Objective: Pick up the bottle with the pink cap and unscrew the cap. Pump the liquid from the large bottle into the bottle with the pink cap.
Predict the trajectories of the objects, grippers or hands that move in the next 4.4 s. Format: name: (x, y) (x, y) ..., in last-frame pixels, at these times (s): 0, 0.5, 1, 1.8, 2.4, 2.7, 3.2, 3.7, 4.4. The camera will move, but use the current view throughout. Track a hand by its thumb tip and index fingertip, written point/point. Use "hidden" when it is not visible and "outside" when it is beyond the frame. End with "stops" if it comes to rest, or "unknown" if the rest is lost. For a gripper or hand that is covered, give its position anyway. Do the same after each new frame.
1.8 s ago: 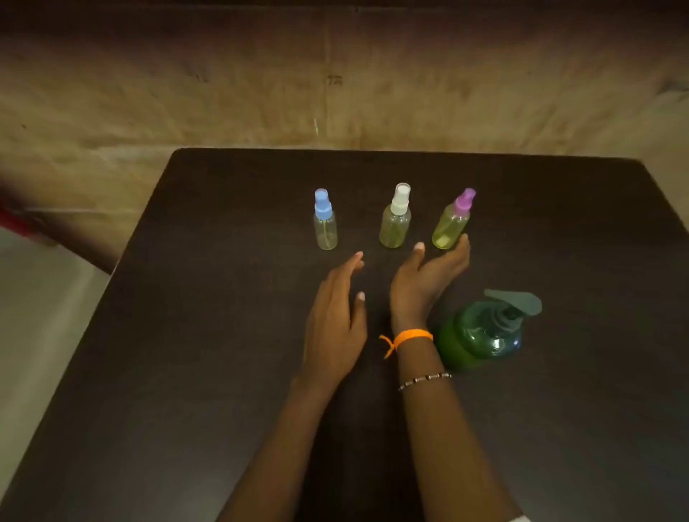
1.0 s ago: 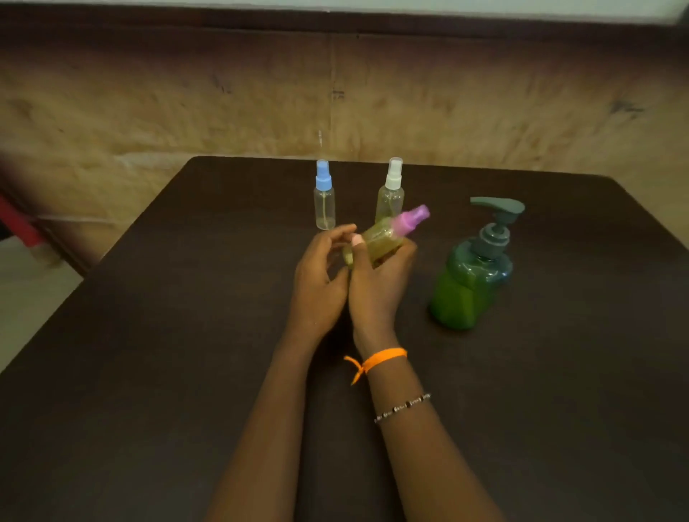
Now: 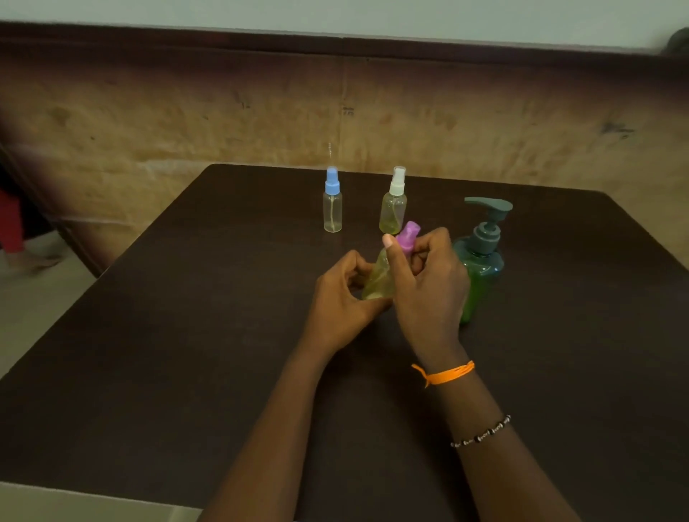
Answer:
small clear yellowish bottle: (382, 273) (387, 276) (394, 283) (398, 259) (421, 263) (429, 266) (431, 269) (423, 262) (438, 269)
pink spray cap with tube: (408, 237) (408, 239) (427, 252) (491, 216) (537, 325) (536, 337) (544, 348) (544, 348) hidden
large green pump bottle: (478, 271) (478, 271) (478, 271) (478, 271) (478, 271) (478, 271) (478, 271) (467, 284) (494, 327)
left hand: (398, 295)/(378, 285) (397, 311)/(383, 284) (393, 310)/(398, 280) (386, 270)/(399, 261) (408, 275)/(412, 268) (411, 278)/(418, 268) (420, 276)/(423, 268) (410, 270)/(416, 262) (422, 281)/(425, 261)
right hand: (388, 236)/(412, 256) (383, 239)/(413, 258) (383, 246)/(401, 227) (469, 210)/(495, 174) (524, 312)/(534, 295) (507, 319)/(534, 302) (539, 306)/(550, 294) (445, 274)/(477, 240) (561, 287)/(549, 235)

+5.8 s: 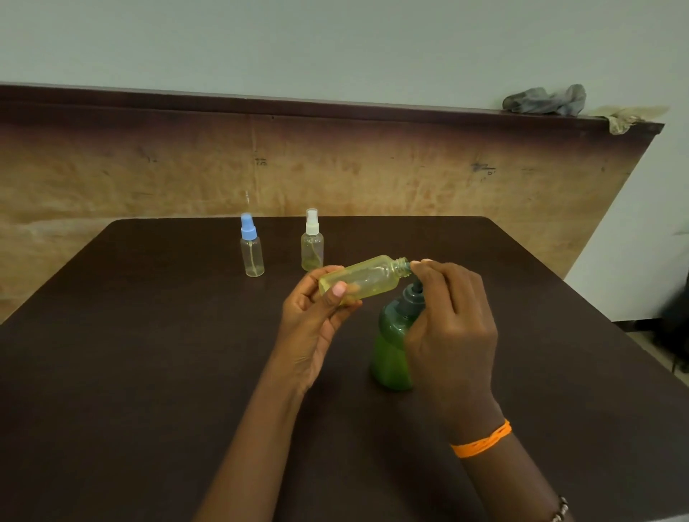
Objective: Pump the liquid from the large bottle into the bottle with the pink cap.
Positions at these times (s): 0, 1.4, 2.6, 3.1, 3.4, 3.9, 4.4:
right hand: (442, 284)/(425, 261) (440, 272)/(422, 272) (439, 274)/(421, 272) (449, 272)/(427, 273) (442, 263)/(424, 269) stops

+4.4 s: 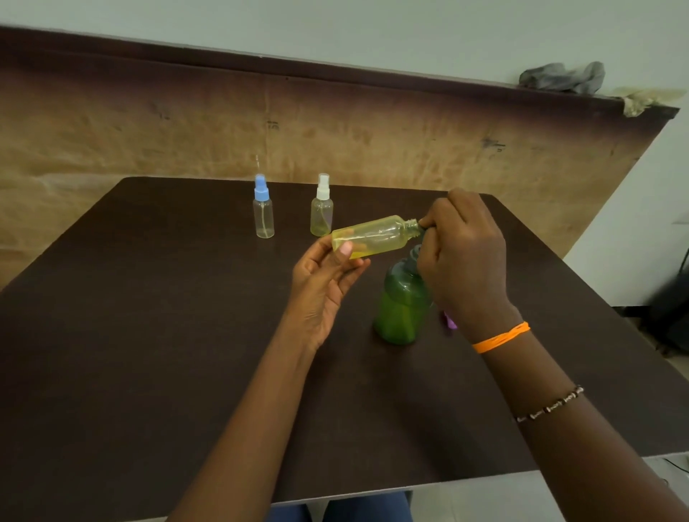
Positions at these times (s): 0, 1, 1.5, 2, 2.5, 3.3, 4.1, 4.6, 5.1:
right hand: (448, 222)/(433, 226) (453, 243)/(432, 237) (448, 231)/(427, 240) (444, 230)/(429, 244) (443, 227)/(430, 239) (443, 234)/(428, 236) (439, 242)/(426, 236) (446, 235)/(425, 236) (447, 233)/(428, 238)

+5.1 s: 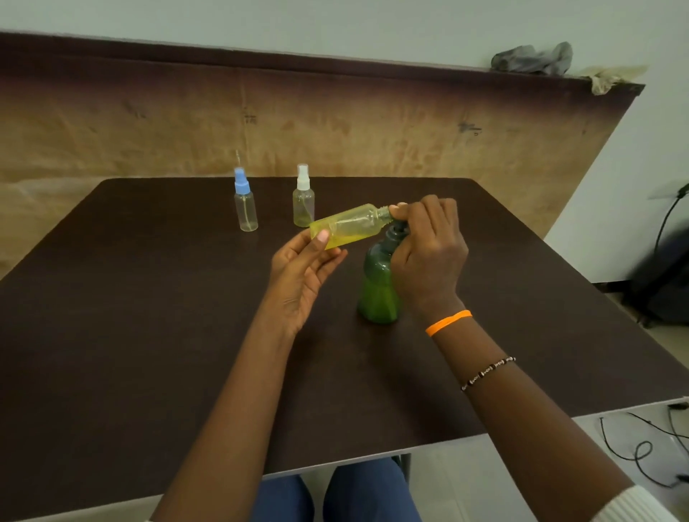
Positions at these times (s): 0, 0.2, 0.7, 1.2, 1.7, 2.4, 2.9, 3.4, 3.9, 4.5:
right hand: (417, 209)/(401, 216) (421, 200)/(406, 208) (420, 193)/(406, 207) (418, 201)/(399, 207) (421, 207)/(401, 207) (423, 207)/(401, 212) (423, 211)/(400, 208) (422, 200)/(400, 206) (414, 199)/(403, 207) (423, 213)/(400, 208)

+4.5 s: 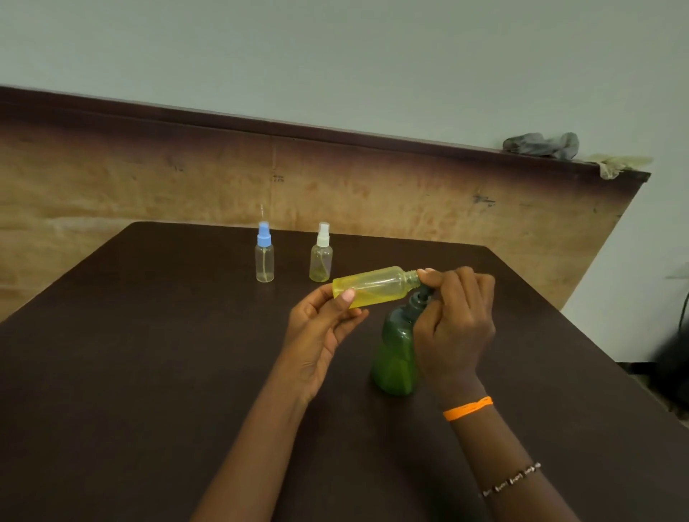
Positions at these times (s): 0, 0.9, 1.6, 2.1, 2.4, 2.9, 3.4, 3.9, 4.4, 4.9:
right hand: (447, 284)/(423, 276) (447, 281)/(423, 275) (444, 275)/(423, 275) (448, 265)/(425, 273) (448, 277)/(421, 273) (451, 279)/(423, 266) (451, 272)/(424, 269) (448, 267)/(425, 269) (444, 272)/(422, 273) (446, 279)/(424, 279)

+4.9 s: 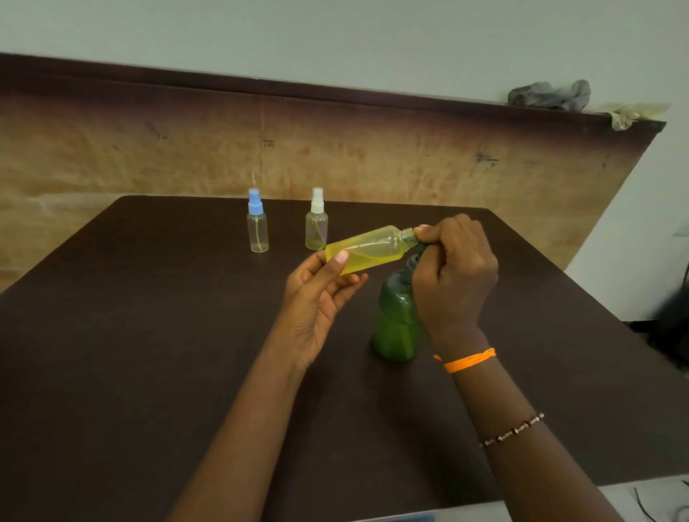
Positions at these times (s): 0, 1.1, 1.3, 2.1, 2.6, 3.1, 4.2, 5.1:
right hand: (444, 237)/(421, 239) (442, 245)/(419, 241) (429, 236)/(419, 236) (434, 237)/(416, 238) (441, 235)/(420, 240) (438, 229)/(422, 238) (446, 236)/(422, 235) (446, 240)/(422, 234)

